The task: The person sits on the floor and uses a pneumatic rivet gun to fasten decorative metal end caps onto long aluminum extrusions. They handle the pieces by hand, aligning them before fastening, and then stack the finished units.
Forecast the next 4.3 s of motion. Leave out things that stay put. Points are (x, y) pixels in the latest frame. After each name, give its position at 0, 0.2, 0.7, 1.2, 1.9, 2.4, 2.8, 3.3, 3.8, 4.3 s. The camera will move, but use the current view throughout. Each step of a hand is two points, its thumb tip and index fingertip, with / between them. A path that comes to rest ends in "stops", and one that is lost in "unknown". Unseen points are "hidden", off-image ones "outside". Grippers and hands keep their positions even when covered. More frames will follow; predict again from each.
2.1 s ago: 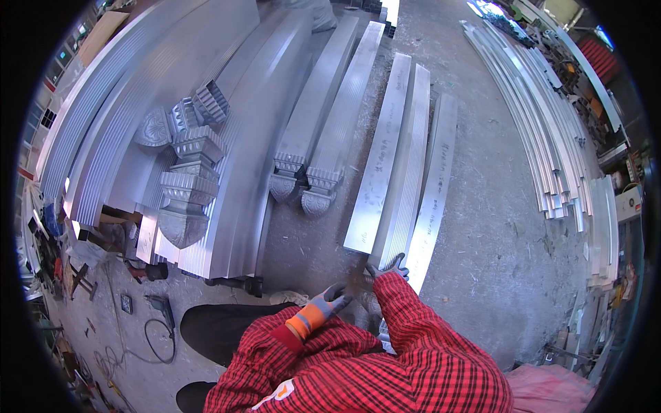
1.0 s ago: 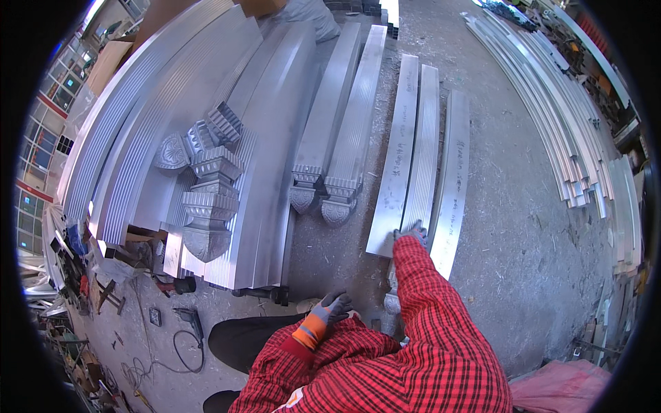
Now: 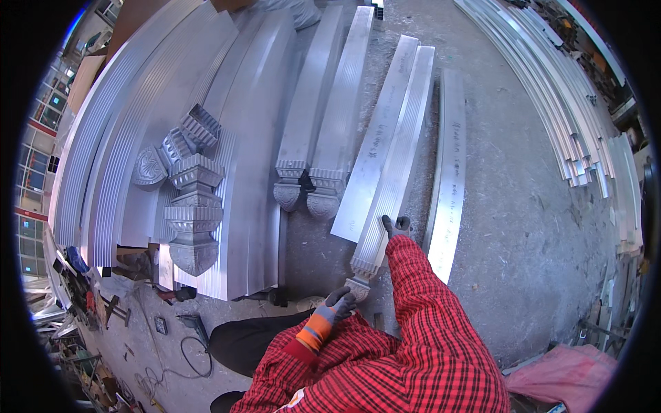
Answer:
aluminum post with decorative cap: (401, 160) (407, 165) (399, 171) (402, 166) (406, 162) (407, 160) (394, 170) (378, 172) (375, 169) (397, 166)
left hand: (348, 297)/(351, 286) (346, 298)/(349, 289) (344, 299)/(345, 290) (344, 298)/(345, 289) (340, 293)/(343, 288) (340, 291)/(344, 285) (338, 292)/(338, 283) (374, 290)/(355, 259) (375, 285)/(353, 254) (377, 295)/(373, 270)
right hand: (382, 220)/(400, 220) (387, 220)/(398, 225) (369, 257)/(369, 261) (344, 278)/(347, 280) (374, 272)/(375, 272) (371, 268)/(372, 266) (377, 265)/(370, 260) unknown

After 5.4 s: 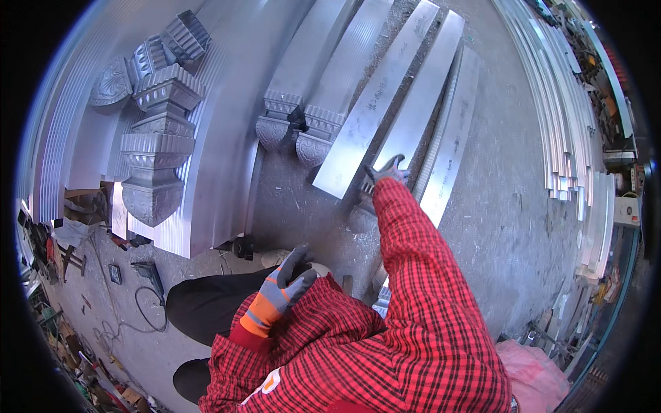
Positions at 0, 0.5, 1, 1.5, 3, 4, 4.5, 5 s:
aluminum post with decorative cap: (415, 114) (207, 358) stops
aluminum post with decorative cap and handwriting: (449, 150) (444, 173) (429, 171) (429, 166) (447, 110) stops
left hand: (310, 275)/(305, 248) (307, 261)/(302, 243) (304, 261)/(300, 244) (304, 258)/(299, 243) (314, 260)/(307, 243) (337, 257)/(333, 242) (316, 92)/(290, 70) (316, 102)/(289, 77)
right hand: (365, 169)/(403, 157) (403, 230)/(441, 221) (419, 201)/(436, 199) (418, 186)/(449, 169) (356, 101)/(378, 102) (371, 65)/(371, 73) (379, 52)/(363, 59) (371, 48)/(358, 52)

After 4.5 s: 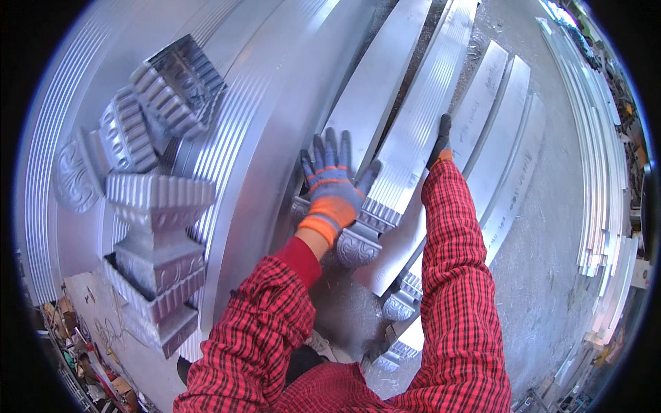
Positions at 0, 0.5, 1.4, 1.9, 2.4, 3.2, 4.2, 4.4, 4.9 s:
wide aluminum post with decorative cap: (415, 129) (406, 127) (427, 88) (305, 283) stops
nested decorative metal end caps: (157, 258) (157, 258) (157, 258) (157, 258) (157, 258) (196, 254) outside (159, 410) (163, 384)
left hand: (372, 175)/(342, 137) (368, 182)/(338, 142) (396, 285)/(371, 243) (220, 374)/(208, 357) outside/(233, 394) outside/(216, 407) outside/(136, 398) outside/(142, 411) outside
right hand: (448, 116)/(425, 117) (439, 109)/(421, 107) (375, 161)/(395, 135) (225, 138)/(238, 93) (189, 124)/(195, 51) (182, 122)/(223, 78) outside/(177, 401) (171, 399)/(167, 385) (177, 366)/(175, 367)

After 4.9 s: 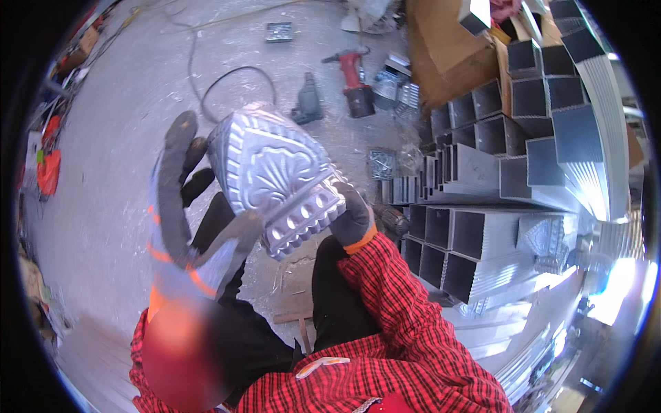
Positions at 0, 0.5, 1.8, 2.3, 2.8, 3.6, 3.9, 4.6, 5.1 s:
nested decorative metal end caps: (279, 181) (394, 112) (399, 122) stops
decorative metal end cap: (553, 260) (553, 260) (553, 260) (547, 247) (545, 251) (523, 280) (528, 277) (475, 285) (345, 195)
decorative metal end cap: (543, 235) (543, 235) (543, 235) (543, 235) (543, 235) (552, 234) (549, 232) (510, 178) (326, 133)
left hand: (246, 219)/(193, 127) (270, 240)/(238, 164) (362, 257)/(368, 202) (354, 229)/(334, 179) (364, 231)/(347, 181) (352, 227)/(342, 181) (343, 232)/(335, 187) (308, 180)/(295, 148) (285, 195)/(272, 160)
right hand: (330, 203)/(326, 200) (408, 141)/(401, 131) (501, 280)/(517, 265) (547, 232)/(564, 235) (567, 249)/(561, 244) (552, 251)/(563, 263) (551, 250)/(557, 257) (525, 245)/(533, 234) (329, 151)/(352, 146)

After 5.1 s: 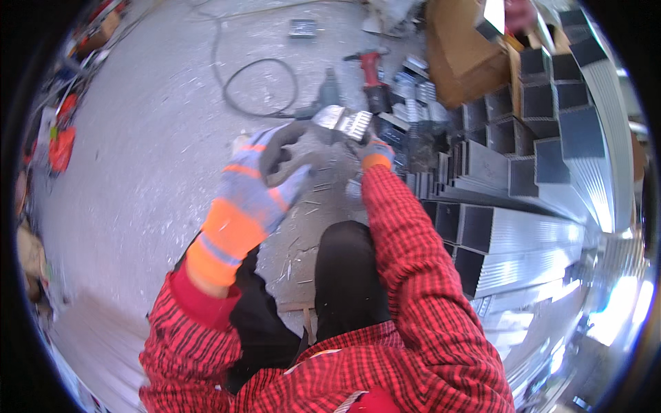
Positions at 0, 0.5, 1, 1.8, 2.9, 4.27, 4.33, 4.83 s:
decorative metal end cap: (358, 186) (378, 177) stops
decorative metal end cap: (343, 124) (360, 129) stops
ribbed square aluminum extrusion: (522, 268) (522, 268) (529, 262) (499, 306) hidden (200, 250) (206, 243) (238, 232)
left hand: (308, 164)/(297, 132) (350, 181)/(347, 154) (469, 265)/(465, 258) (419, 410)/(437, 391) unknown
right hand: (345, 141)/(368, 138) (366, 201)/(381, 185) (406, 302)/(410, 292) (523, 319)/(526, 286) unknown

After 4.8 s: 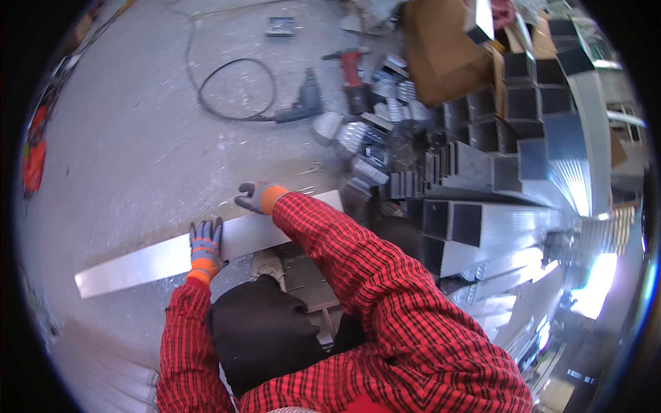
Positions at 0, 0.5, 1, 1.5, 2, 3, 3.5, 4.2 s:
ribbed square aluminum extrusion: (222, 244) (247, 232) stops
ribbed square aluminum extrusion: (516, 222) (516, 222) (522, 228) (572, 285) (530, 350) (507, 377) outside (188, 197)
left hand: (228, 261)/(218, 219) (281, 194)/(273, 173) (480, 215)/(461, 218) (577, 279)/(569, 259) unknown
right hand: (237, 204)/(242, 191) (385, 264)/(385, 237) (366, 286)/(370, 263) (470, 282)/(458, 266) (515, 275)/(510, 236) (364, 392)/(350, 361) (593, 225)/(585, 177) (322, 162)/(333, 161)

